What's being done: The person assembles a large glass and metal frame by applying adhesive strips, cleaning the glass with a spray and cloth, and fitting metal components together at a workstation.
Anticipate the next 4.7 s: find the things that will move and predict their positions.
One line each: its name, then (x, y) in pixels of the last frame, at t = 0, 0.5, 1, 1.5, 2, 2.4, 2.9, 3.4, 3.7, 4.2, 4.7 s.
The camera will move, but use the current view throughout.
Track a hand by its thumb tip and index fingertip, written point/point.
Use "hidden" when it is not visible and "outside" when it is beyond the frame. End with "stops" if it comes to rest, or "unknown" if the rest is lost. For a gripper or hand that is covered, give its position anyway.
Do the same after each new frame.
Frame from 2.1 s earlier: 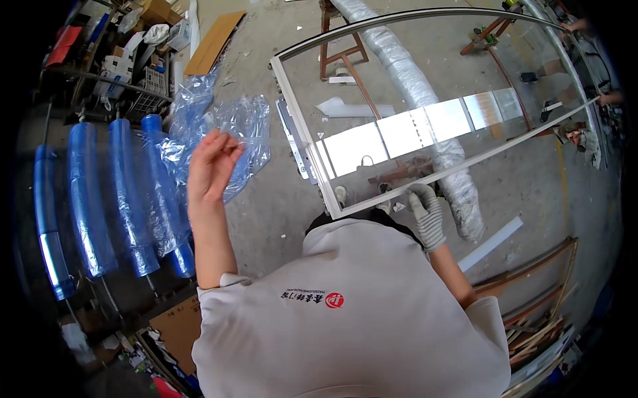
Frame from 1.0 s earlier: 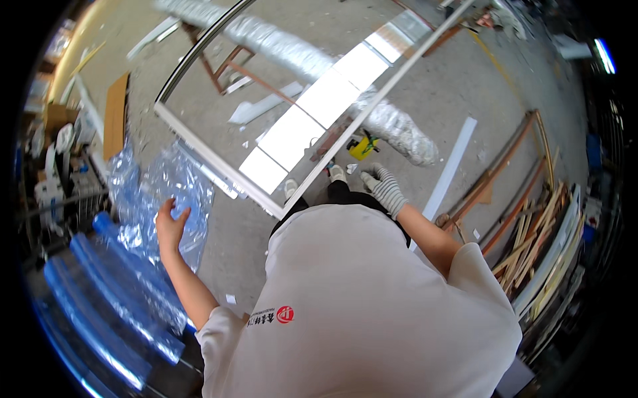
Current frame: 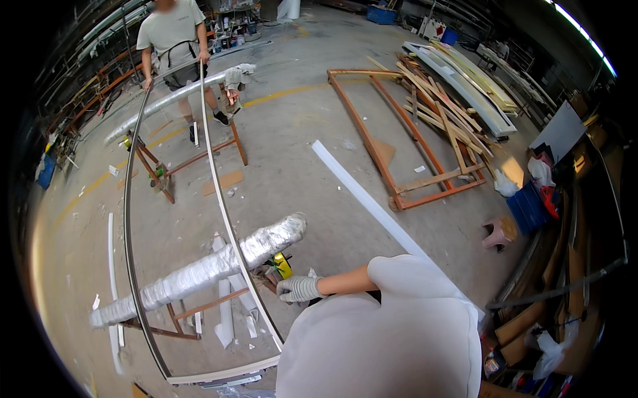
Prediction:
small scrap of clear plastic film: hidden hidden (229, 349) (241, 338) (246, 340) (244, 340) (242, 339) (247, 329) (264, 320) (263, 323) (263, 330)
left hand: (223, 377)/(215, 380) (206, 379)/(202, 375) (235, 358)/(229, 355) (248, 347)/(233, 342) (248, 346)/(241, 343) (242, 347)/(237, 347) (259, 343)/(250, 343) (249, 338)/(238, 331) (262, 336)/(260, 329) (269, 341)/(251, 326) (273, 339)/(255, 328)
right hand: (283, 299)/(286, 298) (250, 336)/(234, 319) (237, 344)/(225, 337) (244, 335)/(242, 330) (251, 346)/(233, 332) (263, 345)/(251, 334) (249, 333)/(263, 338) (256, 334)/(251, 324) (272, 326)/(272, 319) (269, 324)/(272, 317) (264, 334)/(263, 328)

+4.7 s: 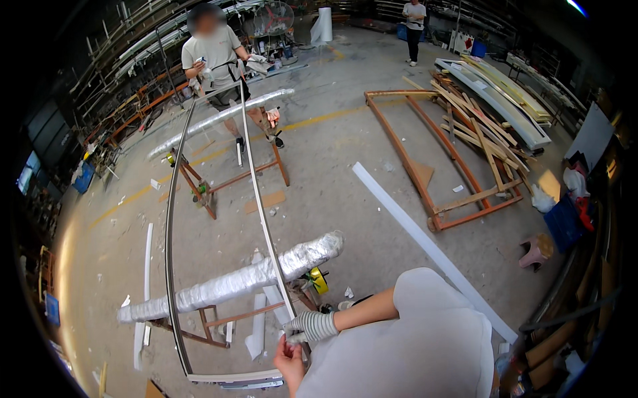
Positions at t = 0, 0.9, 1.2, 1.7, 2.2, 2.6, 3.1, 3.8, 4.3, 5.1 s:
small scrap of clear plastic film: (291, 338) (289, 336) (288, 337) (292, 342) (287, 336) hidden hidden (248, 367) hidden hidden
left hand: (299, 348)/(284, 336) (293, 344)/(287, 340) (287, 345)/(283, 342) (293, 348)/(287, 345) (295, 344)/(287, 334) outside outside (241, 374)/(242, 369) (264, 344)/(248, 335) (325, 341)/(319, 333)
right hand: (291, 341)/(292, 336) (300, 343)/(294, 340) (298, 346)/(293, 338) (307, 349)/(292, 343) (308, 338)/(306, 328) (311, 332)/(309, 324) (312, 339)/(307, 330) (317, 342)/(312, 334) (315, 338)/(315, 332) (314, 329)/(302, 326)

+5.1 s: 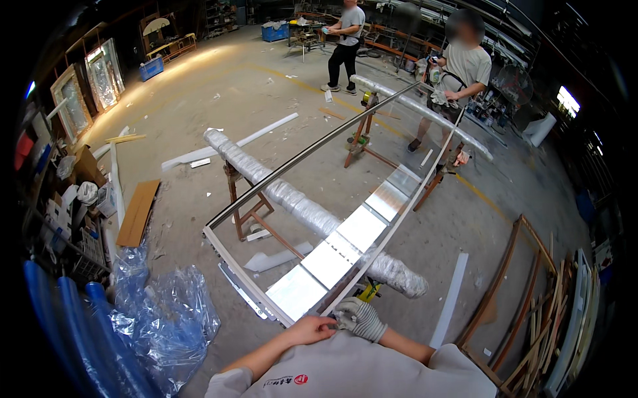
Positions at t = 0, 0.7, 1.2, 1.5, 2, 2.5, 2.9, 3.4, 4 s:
flat metal scraper blade: hidden hidden hidden hidden hidden (369, 317) (348, 299) hidden hidden
left hand: (334, 333)/(336, 324) (325, 323)/(329, 314) (322, 335)/(324, 325) (317, 341)/(318, 332) (318, 340)/(321, 330) (320, 327)/(321, 319) (320, 303)/(322, 301) outside outside
right hand: (340, 319)/(339, 308) (396, 266)/(405, 252) (366, 313)/(373, 305) (366, 312)/(371, 307) (367, 285)/(367, 291) (373, 310)/(371, 312) (362, 312)/(356, 308) (363, 317)/(357, 315) (361, 311)/(352, 309)

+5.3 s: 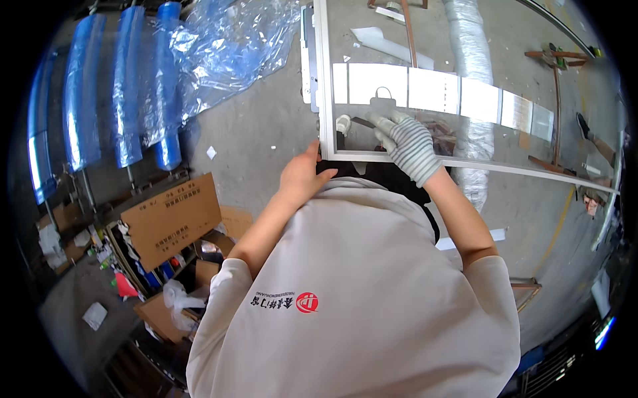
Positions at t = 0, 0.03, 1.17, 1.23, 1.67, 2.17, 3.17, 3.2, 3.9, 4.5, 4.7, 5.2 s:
flat metal scraper blade: (363, 122) (361, 122) (341, 69) (339, 69) (346, 111) (343, 125) (343, 64) (342, 65) (344, 126) (375, 118) (383, 119) (387, 115)
left hand: (333, 172)/(317, 143) (333, 172)/(316, 143) (331, 169)/(319, 142) (331, 168)/(319, 141) (334, 167)/(322, 141) (325, 163)/(318, 142) (316, 157)/(311, 139) (316, 158)/(311, 140) (319, 159)/(312, 141) (338, 142)/(340, 127) (340, 136)/(339, 127) (344, 143)/(343, 140)
right hand: (380, 131)/(374, 116) (377, 131)/(371, 116) (354, 78)/(352, 72) (351, 79)/(349, 71) (351, 121)/(353, 113) (344, 141)/(350, 137) (355, 73)/(356, 68) (355, 75)/(356, 70) (365, 135)/(352, 119) (385, 125)/(381, 111) (395, 130)/(395, 119) (398, 125)/(396, 116)

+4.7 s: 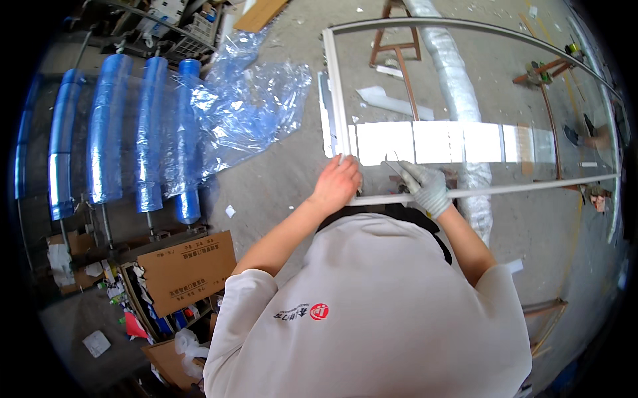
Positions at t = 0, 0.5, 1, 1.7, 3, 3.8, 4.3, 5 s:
left hand: (357, 185)/(356, 177) (361, 192)/(360, 189) (364, 202)/(359, 197) (354, 188)/(354, 183) (350, 208)/(356, 197) (352, 190)/(353, 185) (353, 193)/(356, 192) (313, 153)/(312, 141)

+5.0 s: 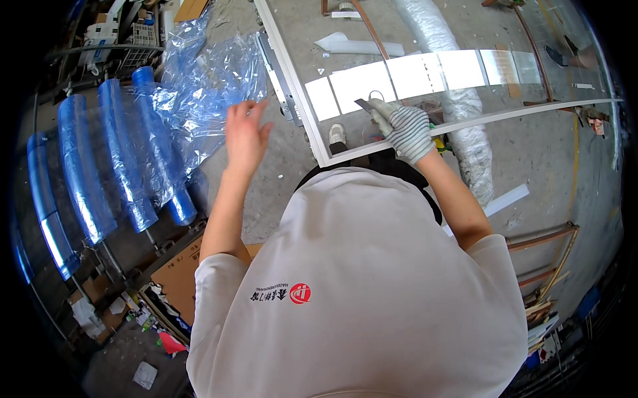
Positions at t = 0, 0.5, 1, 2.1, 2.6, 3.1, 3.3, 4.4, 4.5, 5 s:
flat metal scraper blade: (364, 104) (364, 102) (364, 104) (316, 100) (317, 92) (329, 122) (337, 109) (341, 97) (340, 97) hidden
left hand: (271, 123)/(266, 110) (316, 124)/(316, 120) (258, 100)/(255, 101) (271, 134)/(258, 118) (280, 133)/(271, 119) (292, 131)/(287, 115) (305, 130)/(303, 113) (312, 130)/(307, 121) (316, 133)/(312, 123) (314, 134)/(309, 126)
right hand: (376, 114)/(374, 101) (376, 112)/(374, 99) (376, 112)/(374, 100) (326, 110)/(324, 99) (335, 98)/(324, 88) (349, 121)/(330, 112) (352, 114)/(343, 106) (352, 104)/(348, 95) stops

